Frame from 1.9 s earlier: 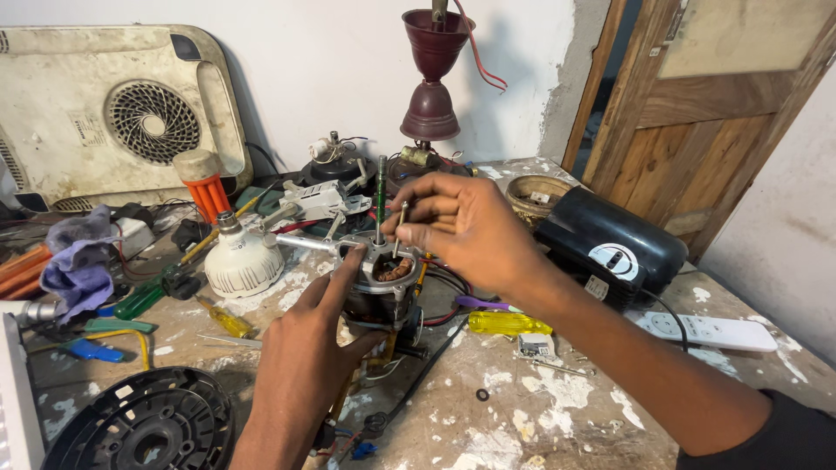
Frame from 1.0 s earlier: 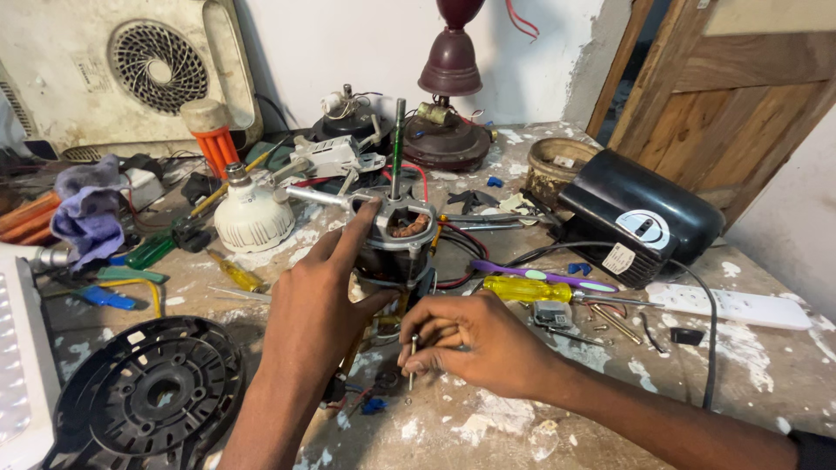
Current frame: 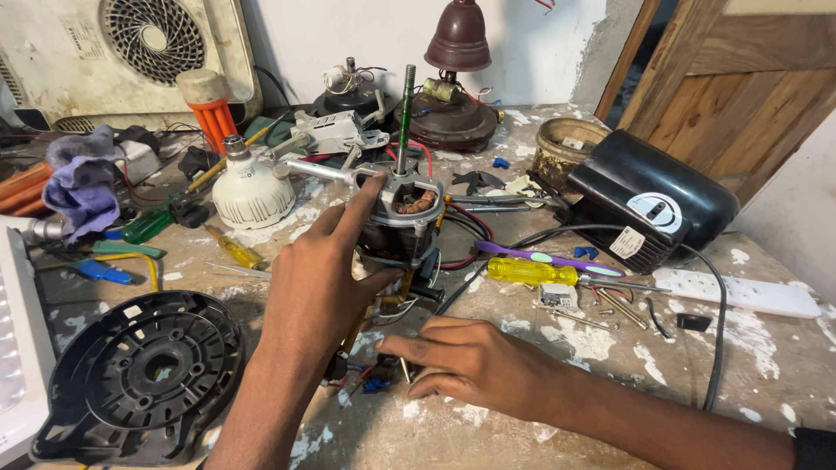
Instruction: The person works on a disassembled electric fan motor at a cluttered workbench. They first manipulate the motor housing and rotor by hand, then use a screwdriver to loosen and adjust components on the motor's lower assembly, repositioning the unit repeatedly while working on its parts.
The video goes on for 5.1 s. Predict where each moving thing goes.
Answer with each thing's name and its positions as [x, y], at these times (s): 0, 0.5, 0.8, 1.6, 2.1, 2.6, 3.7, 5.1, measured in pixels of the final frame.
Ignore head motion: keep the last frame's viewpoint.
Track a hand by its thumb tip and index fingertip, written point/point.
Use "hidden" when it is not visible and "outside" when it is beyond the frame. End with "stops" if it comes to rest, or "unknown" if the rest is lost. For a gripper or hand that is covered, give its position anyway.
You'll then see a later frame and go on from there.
electric fan motor with shaft and wires: [398, 235] [399, 233] [398, 234] [393, 235] [387, 237] [384, 233] [386, 224] [386, 224]
long thin metal bolt: [405, 369] hidden hidden [499, 205] [480, 228] [477, 229] [476, 227] [459, 265]
left hand: [394, 282]/[380, 171] [395, 280]/[379, 175] [395, 281]/[379, 174] [390, 285]/[372, 172] [398, 285]/[368, 168] [393, 277]/[357, 178] [423, 271]/[407, 227] [440, 284]/[436, 262]
right hand: [416, 402]/[382, 342] [431, 385]/[370, 374] [430, 390]/[372, 374] [510, 214]/[485, 184] [485, 239]/[469, 205] [480, 245]/[466, 210] [476, 250]/[463, 203] [478, 265]/[459, 266]

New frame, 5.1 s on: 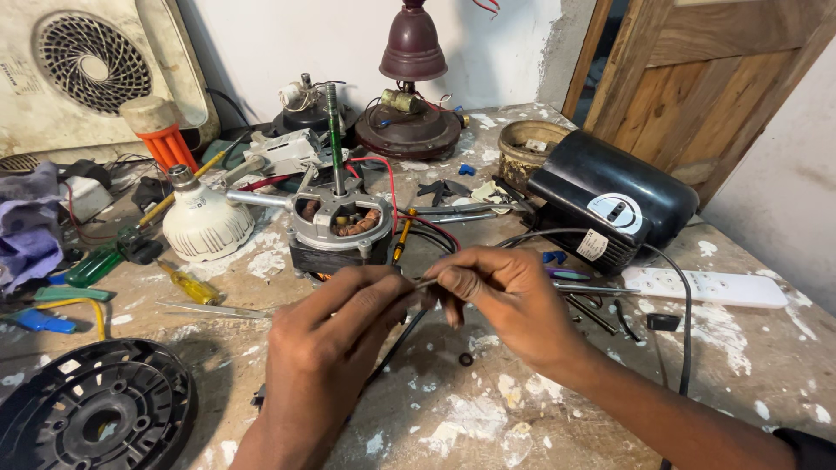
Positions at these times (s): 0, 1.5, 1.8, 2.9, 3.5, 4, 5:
long thin metal bolt: [426, 282] [384, 306] [381, 307] [372, 301] [371, 296] hidden hidden
left hand: [405, 304]/[399, 283] [344, 316]/[348, 215] [349, 303]/[336, 201] [347, 299]/[332, 202] [359, 324]/[349, 207] [360, 334]/[378, 207] [360, 326]/[372, 210]
right hand: [448, 279]/[429, 280] [395, 336]/[396, 338] [386, 334]/[388, 338] [375, 326]/[376, 329] [383, 318]/[382, 313] [382, 315]/[392, 317] [379, 306]/[386, 304]

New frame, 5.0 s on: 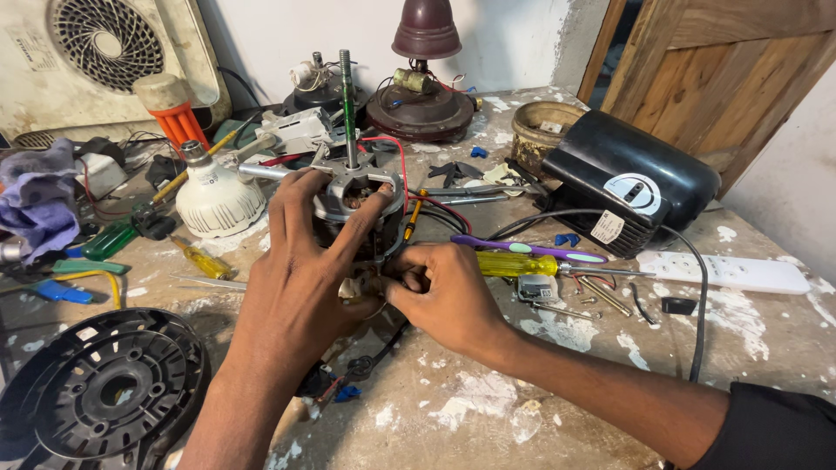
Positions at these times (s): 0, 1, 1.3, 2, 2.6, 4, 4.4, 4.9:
left hand: [369, 306]/[383, 189] [374, 294]/[393, 200] [377, 292]/[389, 195] [374, 289]/[386, 197] [361, 268]/[381, 196] [381, 267]/[378, 194] [380, 271]/[377, 194] [379, 290]/[370, 198]
right hand: [388, 287]/[395, 286] [392, 282]/[394, 285] [396, 292]/[390, 279] [385, 293]/[384, 277] [388, 281]/[387, 274] [401, 275]/[394, 266] [414, 277]/[399, 267] [404, 274]/[396, 264]

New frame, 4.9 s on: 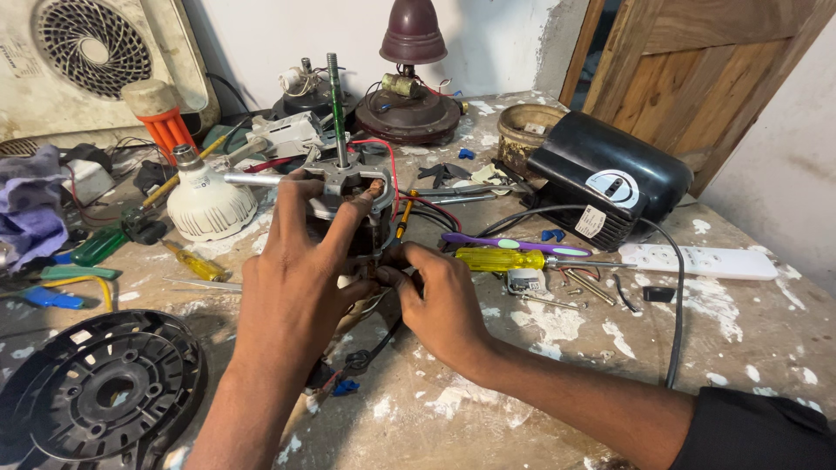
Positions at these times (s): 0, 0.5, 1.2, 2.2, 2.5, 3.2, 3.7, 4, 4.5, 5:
electric fan motor with shaft and wires: [347, 234] [350, 235] [356, 234] [365, 247] [368, 248] [365, 252] [366, 252] [367, 252] [372, 254] [374, 256]
large yellow-handled screwdriver: [533, 260] [533, 260] [533, 260] [533, 260] [533, 260] [533, 260] [473, 262] [509, 184] [506, 164] [469, 191]
left hand: [372, 289]/[362, 198] [370, 288]/[370, 192] [382, 280]/[359, 188] [377, 266]/[330, 204] [386, 250]/[341, 219] [384, 241]/[321, 208] [385, 238]/[329, 218] [381, 240]/[327, 210] [386, 240]/[335, 227] [392, 246]/[333, 202]
right hand: [396, 274]/[388, 264] [398, 260]/[387, 161] [388, 254]/[378, 163] [388, 249]/[369, 195] [389, 242]/[368, 204] [451, 246]/[455, 238] [465, 295]/[478, 270] [493, 226]/[487, 190] [556, 156]/[574, 156] [521, 220]/[502, 201]

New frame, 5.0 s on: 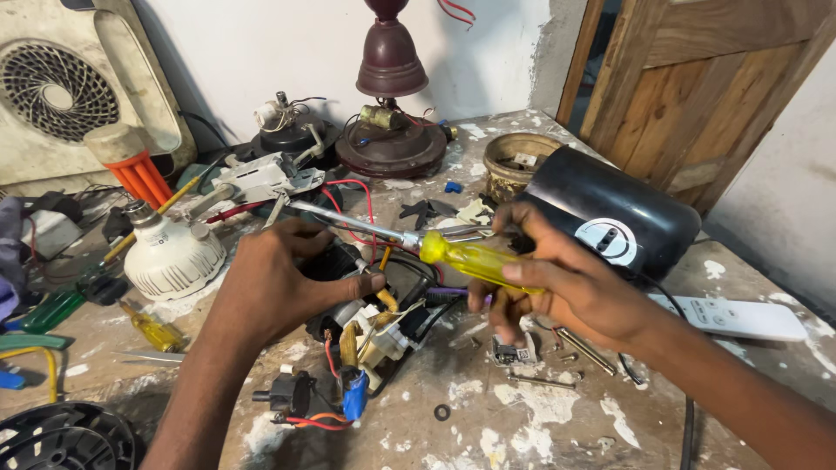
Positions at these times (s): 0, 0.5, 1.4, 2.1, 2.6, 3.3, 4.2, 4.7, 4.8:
electric fan motor with shaft and wires: [355, 300] [352, 297] [347, 298] [344, 293] [341, 291] [332, 289] [349, 262] [366, 255] [365, 255]
large yellow-handled screwdriver: [441, 249] [519, 285] [506, 305] [498, 318] [499, 312] [485, 304] [451, 339] [459, 321] [464, 315]
left hand: [373, 291]/[313, 241] [373, 288]/[323, 240] [359, 271]/[329, 251] [357, 264]/[325, 235] [354, 260]/[318, 228] [343, 254]/[310, 224] [340, 224]/[320, 208] [328, 213]/[334, 197] [328, 211]/[335, 196]
right hand: [509, 267]/[489, 242] [561, 316]/[538, 288] [561, 359]/[541, 331] [576, 360]/[525, 346] [573, 345]/[523, 337] [532, 324]/[524, 315] [488, 358]/[456, 327] [501, 335]/[479, 294] [483, 329]/[485, 294]

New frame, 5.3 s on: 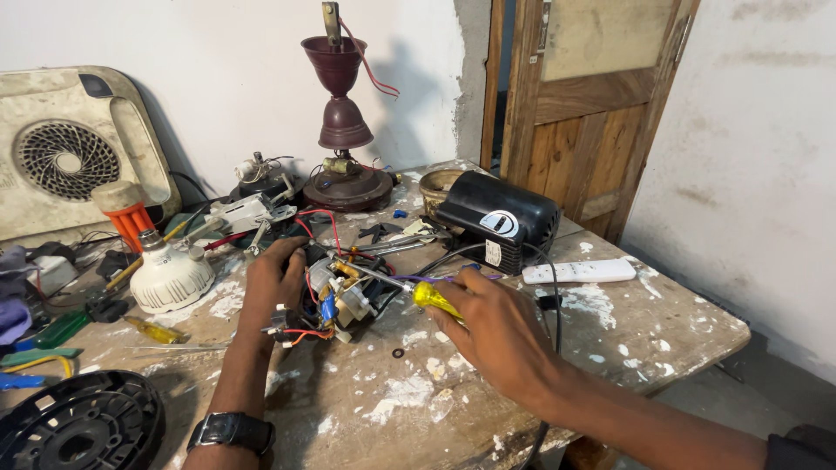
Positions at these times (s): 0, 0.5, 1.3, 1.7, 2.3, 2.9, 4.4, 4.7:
large yellow-handled screwdriver: [423, 292] [423, 285] [420, 282] [418, 287] [437, 274] [429, 274] [422, 291] [418, 294]
left hand: [301, 246]/[305, 234] [301, 248]/[306, 236] [301, 248]/[305, 236] [302, 250]/[306, 235] [300, 246]/[304, 232] [312, 250]/[306, 238] [318, 255]/[300, 240] [319, 256]/[299, 240]
right hand: [436, 317]/[436, 293] [438, 306]/[437, 282] [437, 296]/[459, 267] [454, 276]/[470, 302] [497, 252]/[486, 267] [481, 259]/[472, 273] [456, 320]/[471, 298] [449, 325]/[460, 297]

